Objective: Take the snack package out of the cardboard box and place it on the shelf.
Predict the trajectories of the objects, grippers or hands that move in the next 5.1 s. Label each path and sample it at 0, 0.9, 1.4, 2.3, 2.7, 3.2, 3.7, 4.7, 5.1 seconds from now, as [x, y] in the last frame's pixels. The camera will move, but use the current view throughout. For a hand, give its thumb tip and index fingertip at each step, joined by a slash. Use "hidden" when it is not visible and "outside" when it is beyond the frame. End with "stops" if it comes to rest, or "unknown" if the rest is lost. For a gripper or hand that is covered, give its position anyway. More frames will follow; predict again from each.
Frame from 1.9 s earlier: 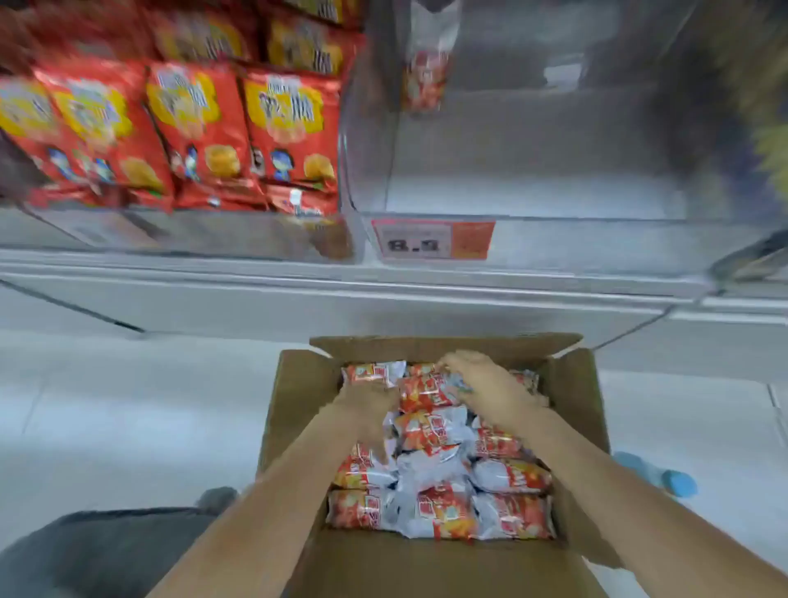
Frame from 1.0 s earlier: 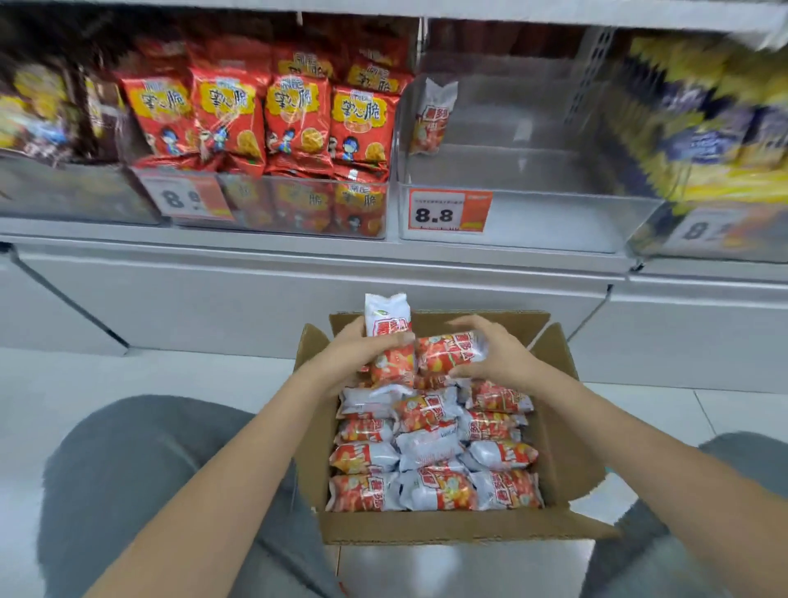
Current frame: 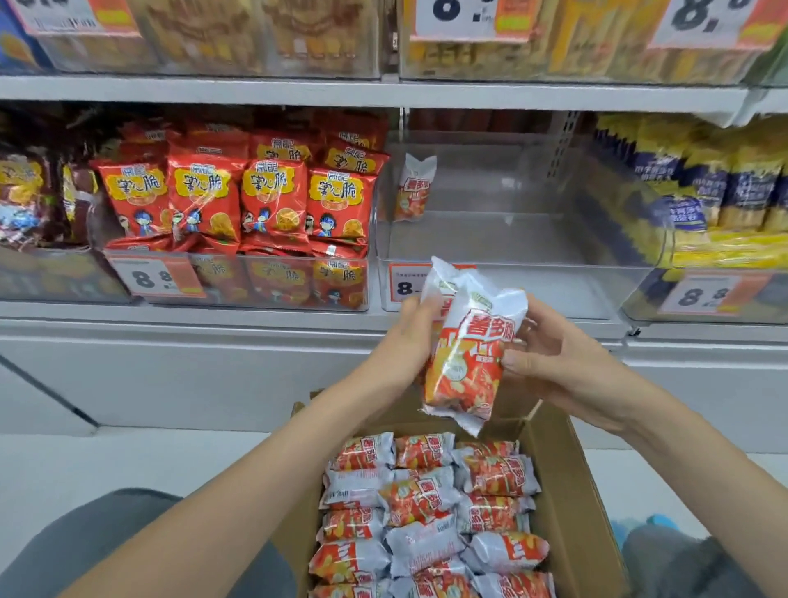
white and red snack packet: [441, 302] [466, 315] [503, 235] [418, 190] [407, 188] [405, 183] [407, 181] [409, 183] [408, 188]
white and red snack packet: [474, 351] [506, 359] [549, 262] [412, 218] stops
left hand: [441, 299]/[449, 310] [523, 419]/[449, 275] [496, 305]/[446, 208] [406, 281]/[404, 272] [407, 276]/[405, 270] [405, 277]/[404, 271] [404, 278]/[405, 270] [405, 278]/[405, 270] [384, 295]/[409, 254]
right hand: [509, 367]/[476, 300] [494, 386]/[445, 340] [547, 290]/[515, 246] [397, 222]/[425, 160] [391, 234]/[412, 173] [392, 239]/[419, 163] [397, 244]/[428, 168] [399, 240]/[434, 174] [462, 228]/[458, 218]

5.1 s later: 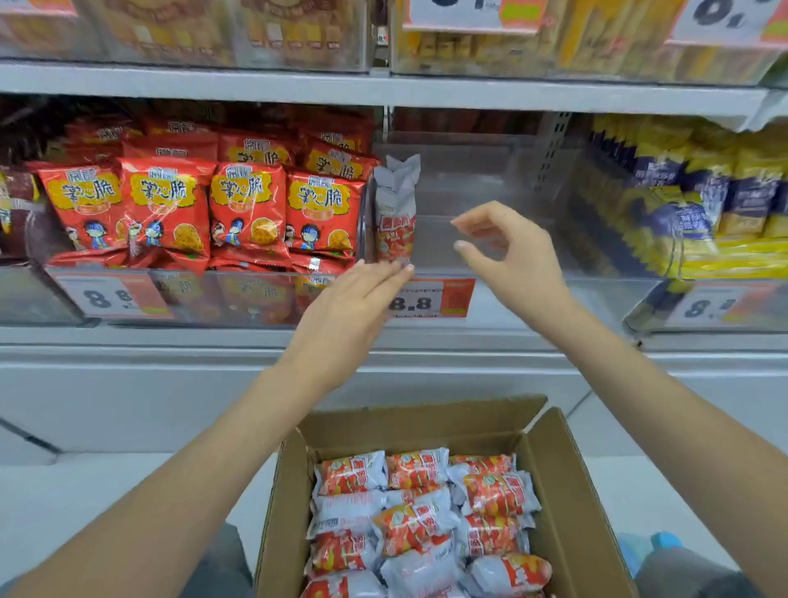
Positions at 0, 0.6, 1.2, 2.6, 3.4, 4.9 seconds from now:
white and red snack packet: [341, 587] [341, 587] outside [405, 353] [421, 358] [392, 219]
white and red snack packet: hidden outside outside [476, 382] [469, 387] [395, 248]
left hand: [374, 313]/[401, 269] outside/[344, 589] outside/[336, 564] [402, 358]/[409, 339] [482, 450]/[430, 353] [421, 308]/[398, 300]
right hand: [459, 241]/[455, 229] outside/[464, 572] outside [477, 366]/[448, 362] [472, 432]/[433, 335] [379, 272]/[409, 200]

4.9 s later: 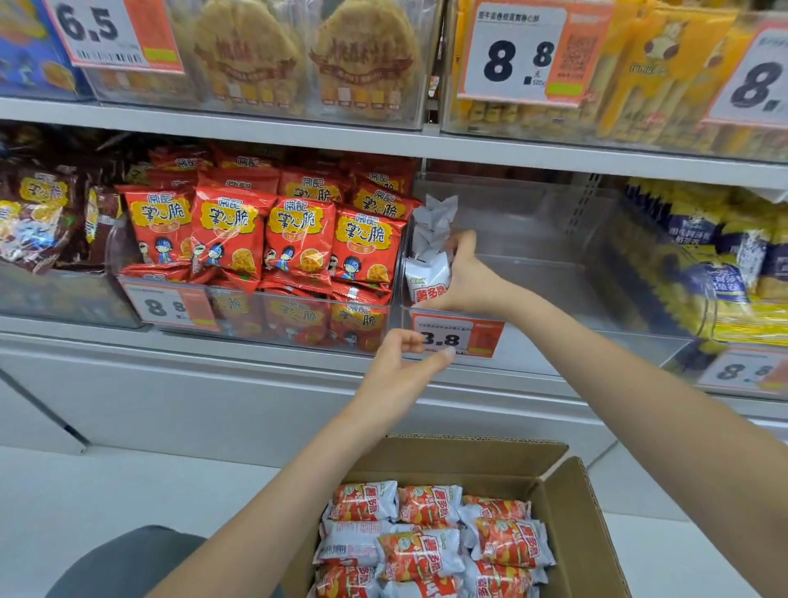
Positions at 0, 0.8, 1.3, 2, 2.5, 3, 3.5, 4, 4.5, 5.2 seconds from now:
white and red snack packet: [419, 554] [419, 554] [419, 554] [419, 554] [419, 554] [419, 554] [419, 554] [419, 554] [427, 549] [421, 411]
white and red snack packet: [510, 543] [510, 543] [510, 543] [510, 543] [510, 543] [510, 543] [510, 543] [510, 543] [493, 535] [493, 476]
left hand: [451, 343]/[428, 333] [454, 350]/[428, 334] [455, 353]/[427, 333] [455, 357]/[425, 330] [457, 363]/[429, 331] [460, 359]/[430, 331] [451, 374]/[425, 342] outside/[377, 551] [415, 570]/[406, 524] [437, 394]/[430, 380]
right hand: [411, 304]/[444, 239] [426, 295]/[447, 249] [422, 312]/[446, 246] [422, 322]/[440, 252] [438, 249]/[456, 237] [408, 237]/[421, 218] [451, 253]/[482, 212] [491, 567]/[476, 499] [489, 573]/[501, 514] [500, 522]/[480, 425]

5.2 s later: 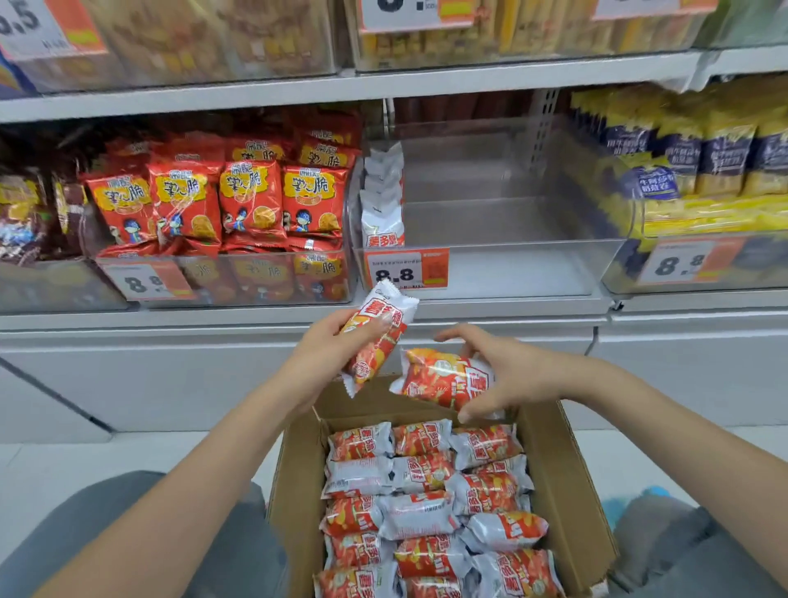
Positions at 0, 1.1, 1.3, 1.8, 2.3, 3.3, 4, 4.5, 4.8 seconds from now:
white and red snack packet: [376, 333] [421, 335] [418, 330] [413, 316] [410, 313] [430, 150] [437, 155] [417, 151] [417, 151]
white and red snack packet: [443, 377] [445, 334] [441, 332] [448, 325] [453, 327] [445, 170] [434, 192] [428, 189] [424, 191]
left hand: [387, 315]/[386, 309] [449, 373]/[438, 305] [460, 374]/[416, 284] [478, 385]/[406, 275] [472, 386]/[418, 288] [424, 291]/[423, 229] stops
right hand: [454, 416]/[434, 341] [440, 319]/[443, 297] [439, 316]/[429, 299] [435, 338]/[426, 288] [426, 340]/[420, 304] [414, 164]/[429, 152] [403, 192]/[453, 162] [403, 211]/[435, 176] [397, 221]/[434, 175]

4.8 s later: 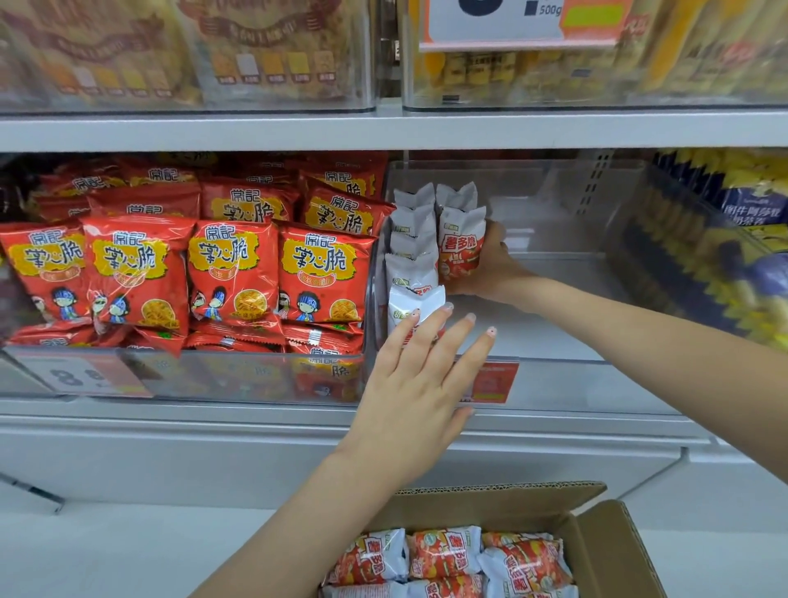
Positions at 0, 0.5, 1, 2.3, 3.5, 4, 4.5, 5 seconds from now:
white and red snack packet: hidden hidden hidden outside [501, 480] [583, 451] [593, 487] [631, 472]
white and red snack packet: hidden hidden hidden outside [576, 473] [554, 490] [593, 520] [626, 479]
left hand: [464, 403]/[475, 327] [461, 399]/[475, 326] [457, 416]/[472, 327] outside [528, 427]/[467, 373] outside/[517, 371] outside/[535, 392] outside/[525, 361]
right hand: [426, 284]/[471, 223] [440, 271]/[466, 214] [451, 268]/[487, 211] outside [605, 547]/[570, 421] outside/[560, 464] outside/[567, 472] [586, 533]/[596, 403]

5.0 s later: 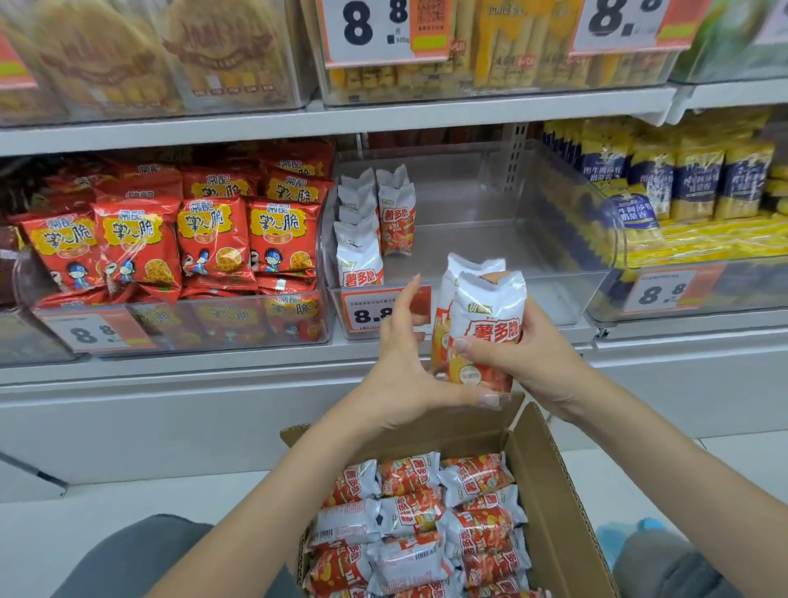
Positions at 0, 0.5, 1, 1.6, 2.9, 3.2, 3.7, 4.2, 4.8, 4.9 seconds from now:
white and red snack packet: [458, 302] [417, 190] [399, 213] [395, 209] [397, 210] [397, 210] [397, 210] [397, 210] hidden hidden
white and red snack packet: [486, 335] [431, 220] [405, 246] [406, 245] [405, 249] [404, 248] [405, 248] stops
left hand: [497, 397]/[427, 274] [370, 338]/[361, 286] [369, 317]/[364, 292] [371, 320]/[367, 292] [372, 325]/[370, 289] [370, 327]/[370, 289] [368, 324]/[370, 279] [358, 390]/[374, 366] [397, 572]/[393, 525] [400, 574]/[392, 521]
right hand: [449, 355]/[465, 289] [400, 231]/[409, 194] [380, 262]/[427, 177] [382, 264]/[383, 235] [398, 270]/[400, 225] [395, 268]/[408, 211] [393, 268]/[413, 206] [453, 354]/[457, 334] [421, 573]/[403, 518] [421, 565]/[403, 512]

